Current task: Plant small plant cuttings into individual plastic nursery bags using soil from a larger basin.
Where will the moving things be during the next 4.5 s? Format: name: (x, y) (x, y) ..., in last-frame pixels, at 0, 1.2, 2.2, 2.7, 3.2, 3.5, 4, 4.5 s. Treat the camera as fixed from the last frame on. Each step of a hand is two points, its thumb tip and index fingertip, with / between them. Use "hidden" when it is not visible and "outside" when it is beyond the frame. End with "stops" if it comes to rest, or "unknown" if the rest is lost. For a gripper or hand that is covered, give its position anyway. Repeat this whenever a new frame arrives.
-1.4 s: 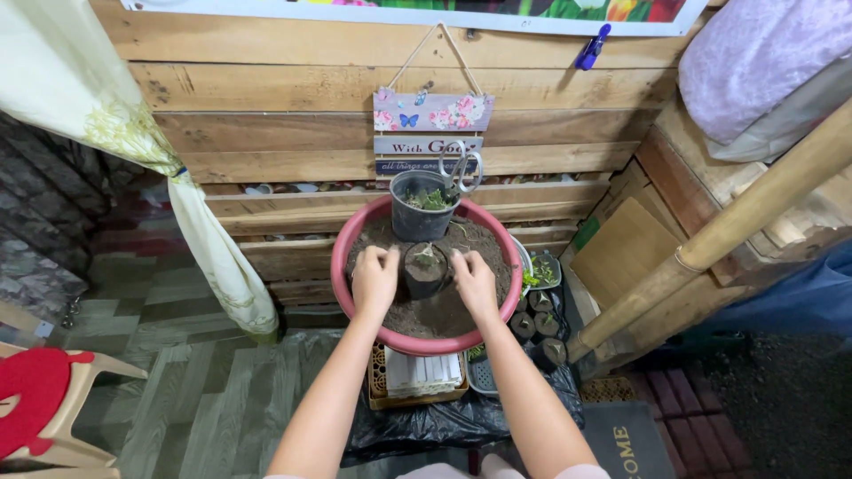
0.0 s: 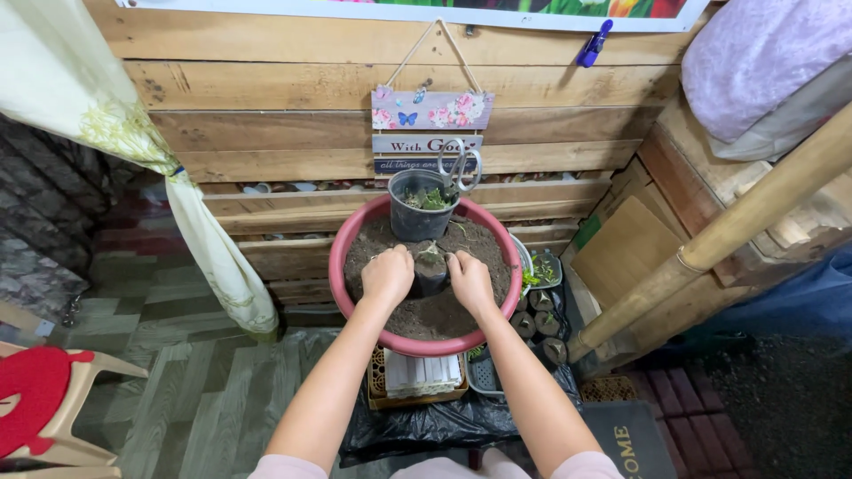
black nursery bag with succulent cutting: (429, 269) (426, 263) (421, 269) (421, 271) (479, 243) (519, 266) (485, 341) (486, 335)
left hand: (409, 252)/(402, 260) (405, 247)/(398, 259) (390, 255)/(394, 245) (397, 262)/(397, 251) (373, 256)/(376, 247) (300, 257)/(302, 242) (179, 298)/(182, 287) (161, 320)/(168, 306)
right hand: (449, 254)/(456, 267) (448, 250)/(453, 262) (444, 261)/(443, 282) (443, 273)/(440, 282) (516, 247)/(507, 258) (553, 273)/(547, 286) (504, 346)/(503, 357) (499, 342)/(498, 351)

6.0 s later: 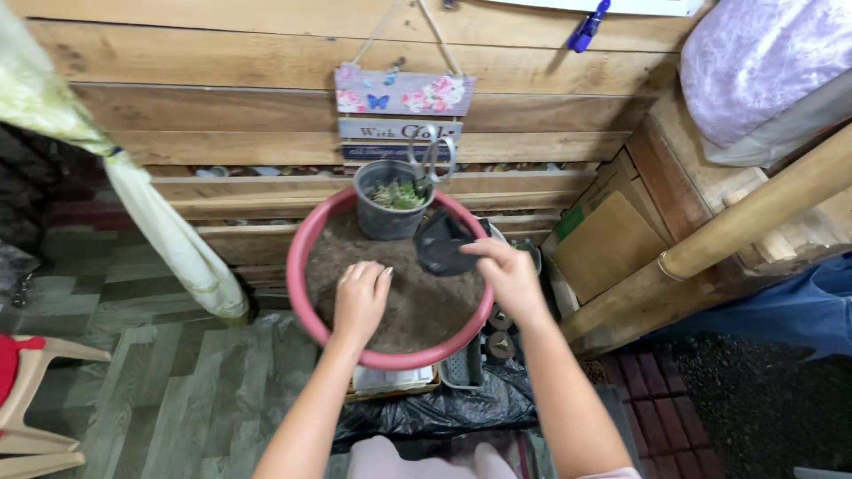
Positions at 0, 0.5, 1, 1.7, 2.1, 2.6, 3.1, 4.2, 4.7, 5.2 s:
black plastic nursery bag: (446, 246) (409, 262) (388, 261) (349, 241) (331, 238) (339, 238) (378, 257) (394, 246) (429, 263) (418, 260)
left hand: (387, 272)/(383, 274) (408, 270)/(407, 262) (362, 256)/(370, 246) (322, 252)/(328, 231) (302, 249)/(307, 230) (312, 249)/(318, 229) (354, 265)/(362, 248) (371, 257)/(373, 230) (418, 270)/(420, 244) (414, 272)/(411, 231)
right hand: (485, 266)/(467, 251) (442, 286)/(426, 276) (457, 323)/(440, 281) (384, 283)/(387, 265) (364, 262)/(359, 247) (361, 309)/(358, 288) (433, 236)/(431, 232) (419, 267)/(418, 258) (420, 238)/(417, 233) (433, 262)/(415, 250)

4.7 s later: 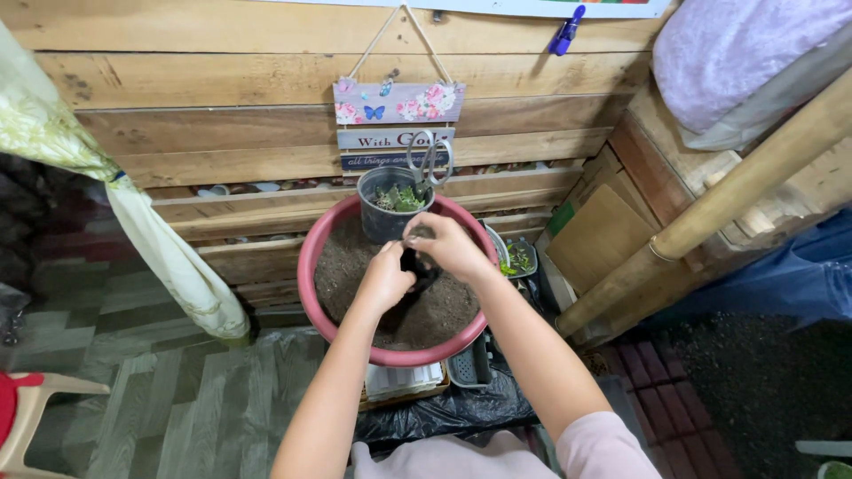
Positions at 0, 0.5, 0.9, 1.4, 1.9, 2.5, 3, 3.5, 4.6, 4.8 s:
black plastic nursery bag: (419, 267) (407, 264) (404, 266) (406, 275) (404, 273) (392, 266) (401, 263) (403, 267) stops
left hand: (408, 274)/(411, 248) (404, 276)/(403, 234) (382, 260)/(389, 240) (387, 298)/(382, 277) (388, 297)/(386, 293) (359, 271)/(353, 258) (388, 267)/(396, 251) (403, 279)/(398, 239) (396, 266)/(396, 235) (398, 256)/(399, 238)
right hand: (410, 242)/(407, 237) (422, 266)/(405, 254) (424, 282)/(411, 278) (423, 277)/(416, 267) (392, 277)/(406, 268) (428, 266)/(430, 258) (409, 313)/(417, 284) (423, 226)/(421, 226) (431, 267)/(422, 256) (430, 278)/(422, 247)

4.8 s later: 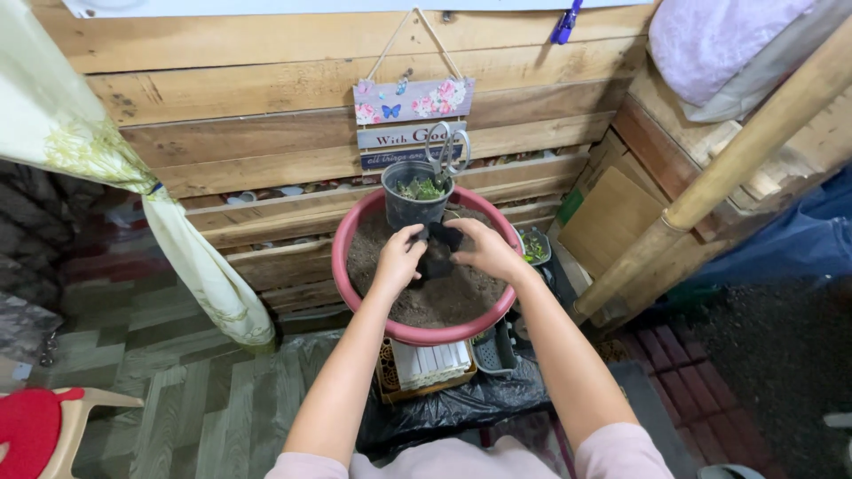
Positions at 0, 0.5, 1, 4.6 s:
left hand: (424, 244)/(422, 227) (414, 266)/(424, 244) (417, 260)/(414, 241) (764, 255)/(769, 241)
right hand: (456, 261)/(446, 232) (442, 312)/(447, 273) (446, 240)/(441, 230) (462, 237)/(462, 222)

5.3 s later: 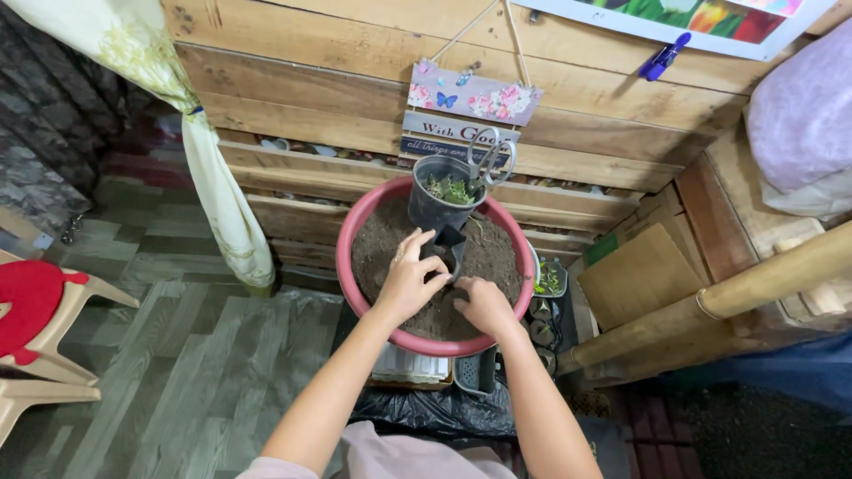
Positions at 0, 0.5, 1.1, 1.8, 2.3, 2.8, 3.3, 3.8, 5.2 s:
black plastic nursery bag: (443, 254) (445, 258) (441, 263) (437, 260) (444, 263) (442, 264) (447, 258) (435, 238) (444, 273)
left hand: (445, 277)/(441, 269) (432, 251)/(436, 243) (428, 251)/(434, 238) (422, 246)/(425, 236) (424, 250)/(430, 238) (422, 248)/(429, 236) (434, 267)/(439, 251) (415, 226)/(417, 221) (433, 262)/(426, 271)
right hand: (457, 304)/(453, 284) (459, 315)/(458, 288) (448, 247)/(441, 239) (453, 303)/(461, 276) (477, 295)/(472, 279) (443, 251)/(439, 239) (487, 271)/(477, 251) (438, 292)/(439, 266) (479, 248)/(481, 241)

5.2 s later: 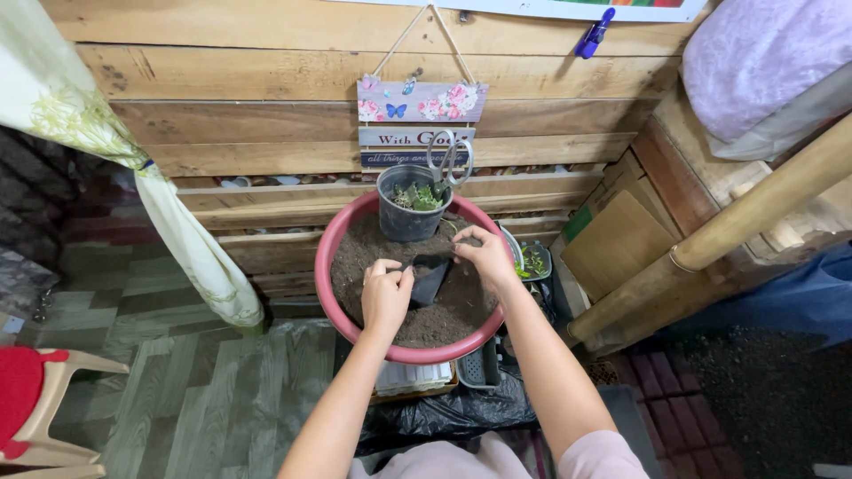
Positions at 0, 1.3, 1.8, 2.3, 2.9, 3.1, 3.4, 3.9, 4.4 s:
left hand: (411, 270)/(406, 280) (399, 266)/(405, 257) (387, 256)/(387, 246) (387, 254)/(394, 249) (396, 267)/(387, 275) (398, 271)/(391, 276) (390, 261)/(386, 269) stops
right hand: (454, 248)/(456, 242) (442, 316)/(450, 269) (443, 311)/(442, 286) (419, 244)/(422, 236) (437, 265)/(442, 266) (439, 266)/(441, 264) (410, 274)/(415, 257) (458, 228)/(457, 219) (438, 269)/(445, 274)

